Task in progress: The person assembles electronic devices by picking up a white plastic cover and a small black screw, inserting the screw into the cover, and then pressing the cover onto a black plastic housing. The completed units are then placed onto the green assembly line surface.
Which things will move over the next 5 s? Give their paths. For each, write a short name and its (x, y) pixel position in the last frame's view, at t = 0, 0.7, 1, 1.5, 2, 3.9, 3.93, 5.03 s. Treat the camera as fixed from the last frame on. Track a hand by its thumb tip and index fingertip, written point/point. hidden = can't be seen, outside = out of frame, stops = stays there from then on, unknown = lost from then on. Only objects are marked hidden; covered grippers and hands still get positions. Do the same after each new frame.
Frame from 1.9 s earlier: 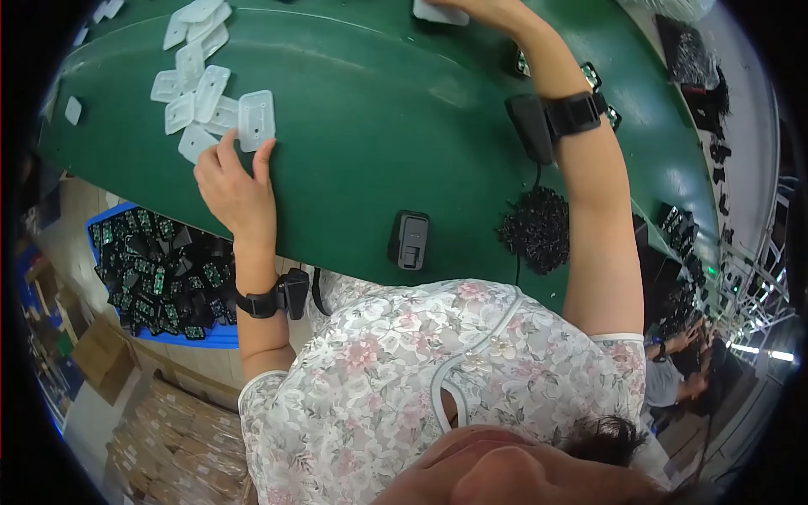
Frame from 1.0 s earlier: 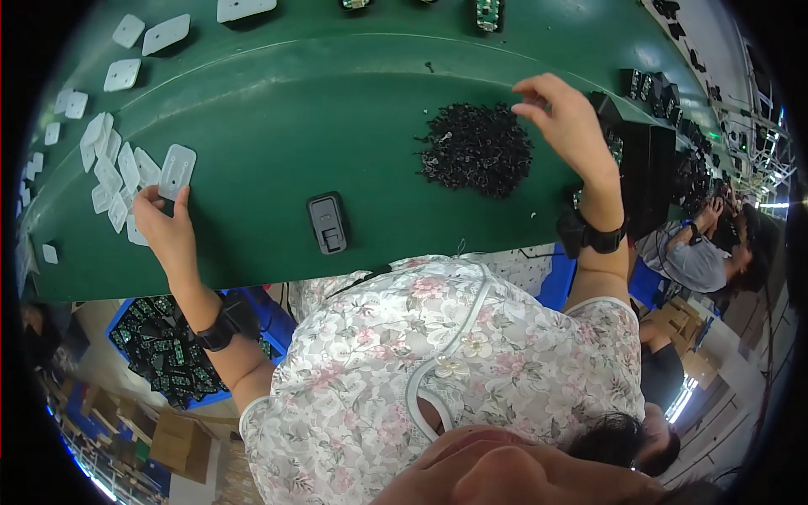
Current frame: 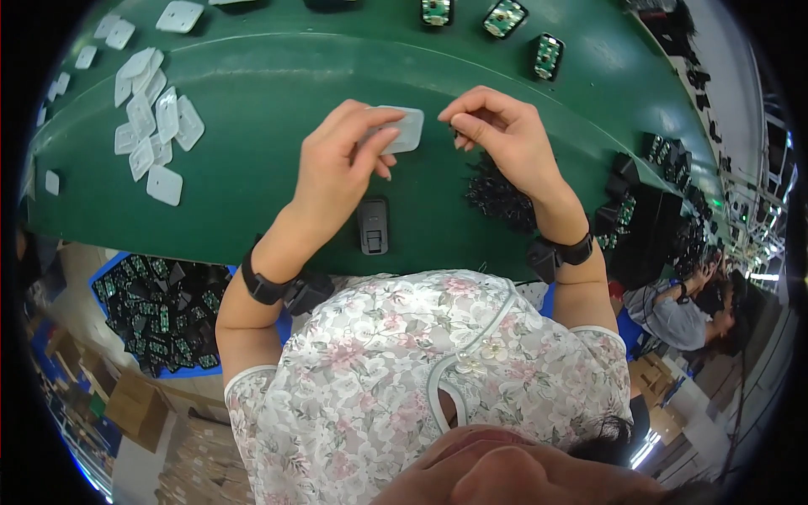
white plastic cover: (396, 129) (368, 127) (350, 132) (352, 138) (357, 137) (373, 126) (373, 124) (348, 110)
small black screw: (453, 129) (425, 125) hidden hidden hidden (368, 139) (368, 137) (336, 106)
left hand: (390, 130)/(401, 115) (361, 128)/(372, 115) (335, 135)/(347, 117) (337, 138)/(343, 129) (345, 137)/(352, 130) (364, 144)/(366, 136) (363, 142)/(365, 136) (316, 101)/(324, 93)
right hand: (455, 116)/(446, 114) (448, 116)/(446, 106) (425, 133)/(420, 123) (417, 116)/(415, 107) (416, 112)/(416, 103) (389, 141)/(397, 136) (388, 141)/(396, 136) (386, 57)/(392, 40)

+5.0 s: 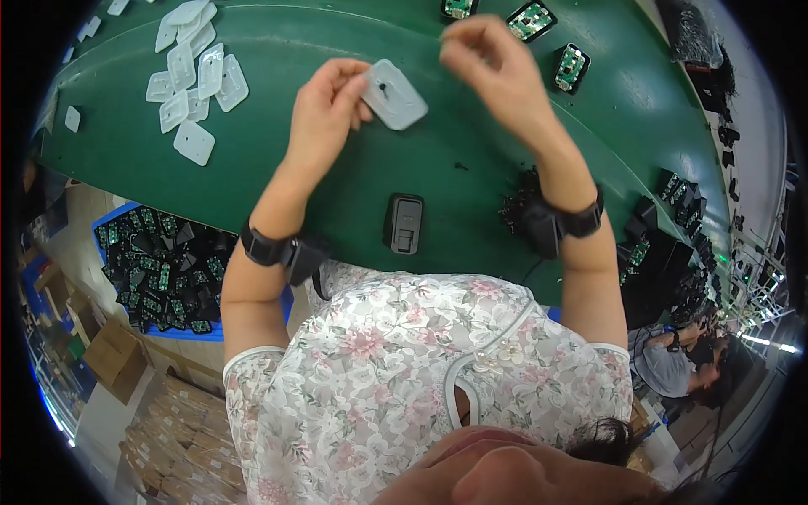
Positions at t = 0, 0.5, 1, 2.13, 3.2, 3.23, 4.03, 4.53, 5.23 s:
white plastic cover: (394, 95) (393, 90) (409, 84) (438, 71) hidden hidden outside outside hidden
white plastic cover: (193, 141) (193, 141) (193, 141) (193, 141) (225, 165) (224, 162) (439, 104) (450, 120) (492, 114)
black housing with circuit board: (458, 6) (477, 41) (416, 107) (446, 80) hidden hidden (431, 6) hidden hidden
left hand: (366, 80)/(374, 74) (390, 111)/(379, 70) (373, 116)/(400, 78) (414, 91)/(419, 84) (219, 179)/(225, 136) (219, 178)/(224, 139) (394, 108)/(421, 75) (405, 131)/(425, 87) (463, 135)/(464, 122)
right hand: (443, 52)/(449, 38) (484, 31)/(489, 5) (443, 120)/(428, 86) (436, 75)/(433, 38) outside outside (556, 194)/(563, 184) (560, 189)/(574, 186) (478, 129)/(482, 130)

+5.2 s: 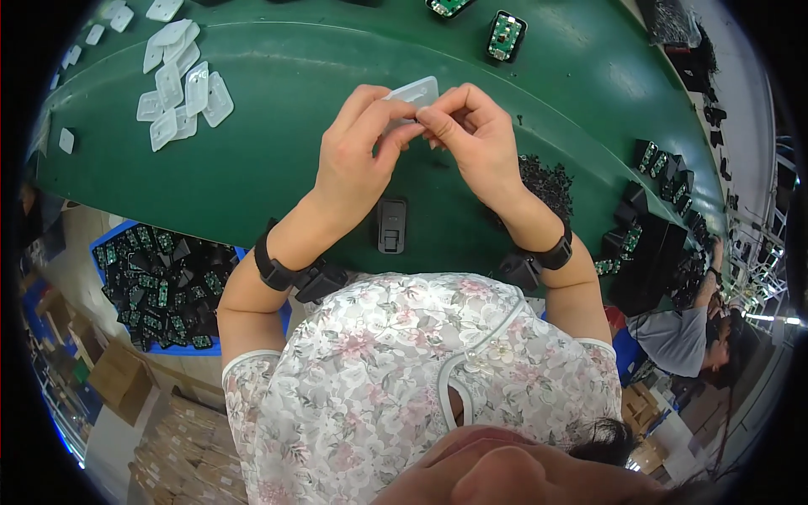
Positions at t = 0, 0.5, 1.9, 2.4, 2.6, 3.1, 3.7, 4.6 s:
white plastic cover: (410, 96) (414, 112) (373, 103) (324, 97) (330, 95) (346, 106) (348, 120) hidden
black housing with circuit board: (448, 5) (448, 5) (448, 5) outside (410, 60) (404, 90) (371, 99) (361, 100)
small black screw: (415, 116) (410, 121) (365, 101) (339, 90) (329, 86) (352, 102) hidden hidden
left hand: (410, 123)/(409, 110) (400, 126)/(405, 98) (340, 98)/(341, 81) (329, 83)/(296, 57) (345, 110)/(311, 67) (336, 122)/(336, 70) (330, 129)/(338, 75) (343, 111)/(346, 74)
right hand: (424, 115)/(430, 115) (425, 130)/(433, 125) (388, 98)/(401, 72) outside (413, 74)/(423, 35) (437, 108)/(427, 73) (412, 112)/(401, 75) (388, 98)/(381, 59)

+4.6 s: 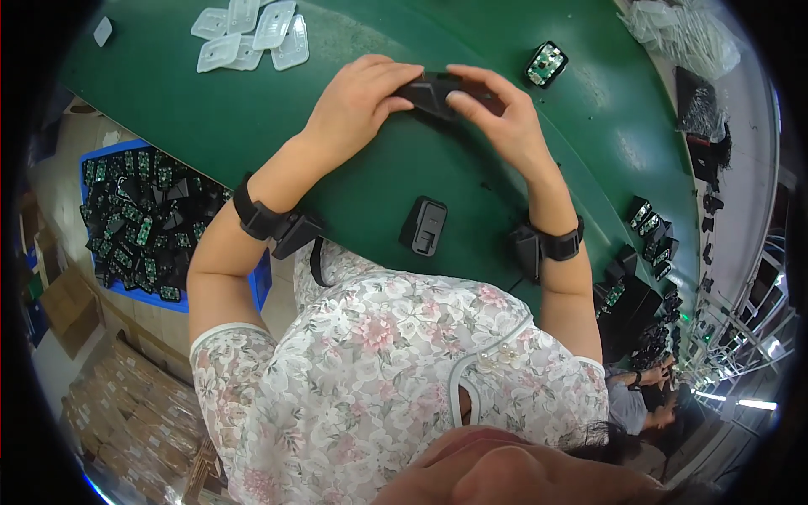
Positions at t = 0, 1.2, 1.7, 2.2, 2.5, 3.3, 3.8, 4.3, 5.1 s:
white plastic cover: (274, 24) (274, 24) (276, 24) (319, 89) (319, 99) (489, 139) (488, 122) (486, 136) (432, 111)
black housing with circuit board: (436, 95) (474, 22) hidden hidden hidden hidden hidden hidden hidden
black housing with circuit board: (545, 63) (545, 63) (545, 63) (545, 63) (545, 63) (545, 63) (545, 63) (545, 63) (508, 37)
small black screw: (486, 186) (486, 186) (486, 186) (486, 186) (478, 174) (509, 127) (501, 123) (497, 140) (431, 102)
left hand: (403, 100)/(420, 67) (275, 23)/outside (260, 33)/(261, 8) (306, 87)/(302, 65) (312, 88)/(292, 72) (467, 130)/(478, 127) (467, 132)/(469, 123) (463, 136)/(464, 132) (411, 80)/(413, 82)
right hand: (451, 102)/(454, 66) outside (590, 93)/(592, 77) (529, 177)/(536, 171) (469, 176)/(477, 169) (492, 132)/(496, 127) (486, 135)/(493, 133) (496, 141)/(510, 133) (470, 45)/(503, 33)

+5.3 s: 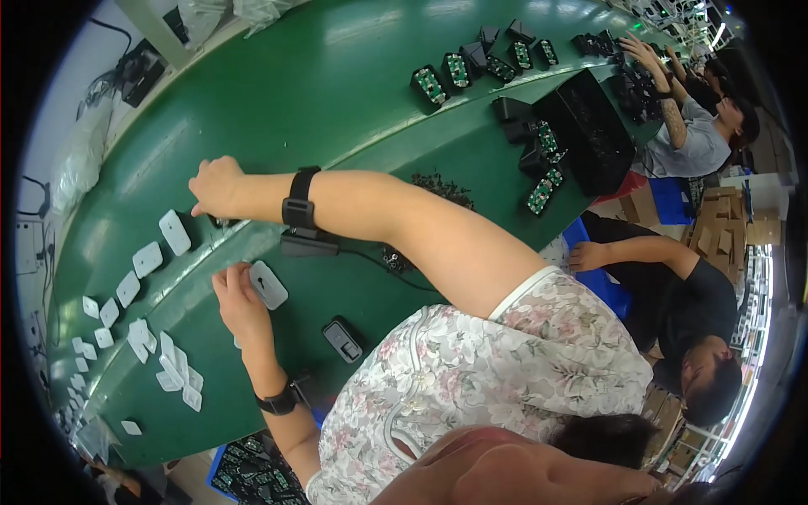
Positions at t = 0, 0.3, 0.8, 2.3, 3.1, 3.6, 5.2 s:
white plastic cover: (266, 284) (264, 283) (280, 260) hidden (224, 225) (224, 206) (224, 206)
white plastic cover: (245, 340) (245, 340) (245, 340) (245, 340) (245, 340) (244, 340) (363, 273)
black housing with circuit board: (221, 216) (239, 193) (277, 201) (280, 253) (237, 174) hidden hidden
small black screw: (263, 282) (259, 281) (284, 256) hidden hidden hidden hidden
pile of black screws: (378, 253) (378, 253) (378, 253) (378, 253) (378, 253) (378, 253) (378, 235)
left hand: (246, 270)/(243, 263) (272, 285)/(244, 272) (273, 272)/(261, 245) (282, 262)/(264, 235) (229, 319)/(217, 315) (251, 335)/(219, 324) (353, 270)/(361, 263)
right hand: (197, 219)/(201, 188) (227, 196)/(219, 176) (285, 201)/(271, 181) (288, 231)/(269, 220) (252, 160)/(240, 150) (248, 126)/(250, 116) (426, 248)/(428, 198)

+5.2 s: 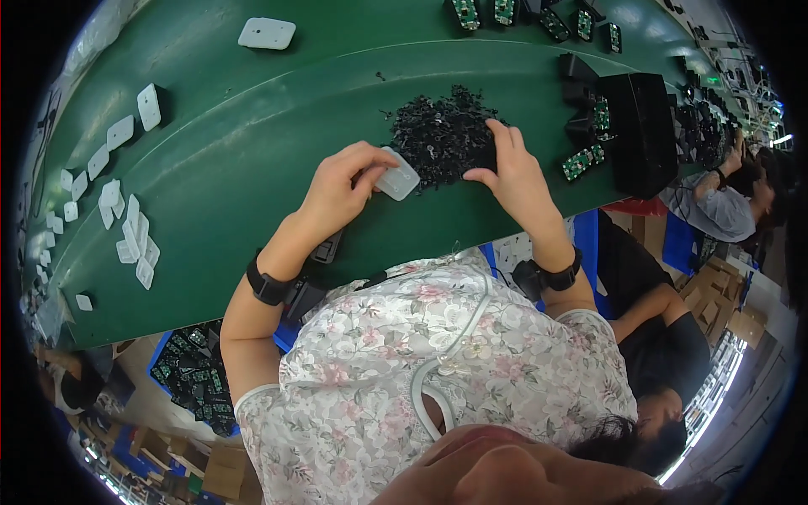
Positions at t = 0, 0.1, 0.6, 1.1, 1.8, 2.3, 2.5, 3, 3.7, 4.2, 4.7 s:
white plastic cover: (395, 174) (410, 166) (349, 157) (340, 136) (309, 153) (310, 140) (308, 138) (314, 149) (251, 157) (267, 142) hidden
black housing with circuit board: (465, 13) (465, 13) (465, 13) (465, 13) (465, 13) (465, 13) (465, 13) (465, 13) (469, 18) (326, 82) (267, 150)
small black screw: hidden hidden hidden (436, 120) (320, 137) (317, 146) (318, 145) (283, 147) (248, 151) (274, 133) hidden
pile of black screws: (442, 136) (436, 126) (427, 127) stops
left hand: (381, 167)/(394, 163) (396, 157)/(410, 153) (331, 159)/(347, 150) (329, 141)/(341, 123) (317, 151)/(314, 130) (310, 156)/(315, 142) (313, 158)/(315, 146) (312, 157)/(319, 152) (233, 132)/(242, 130) (287, 156)/(248, 132) (259, 168)/(251, 126)
right hand: (468, 172)/(492, 120) (459, 156)/(475, 111) (472, 138)/(478, 131) (443, 112)/(445, 108) (339, 136)/(341, 130) (337, 146)/(341, 138) (329, 142)/(337, 140) (330, 154)/(335, 126) outside (345, 88)/(334, 51) (309, 135)/(275, 118)

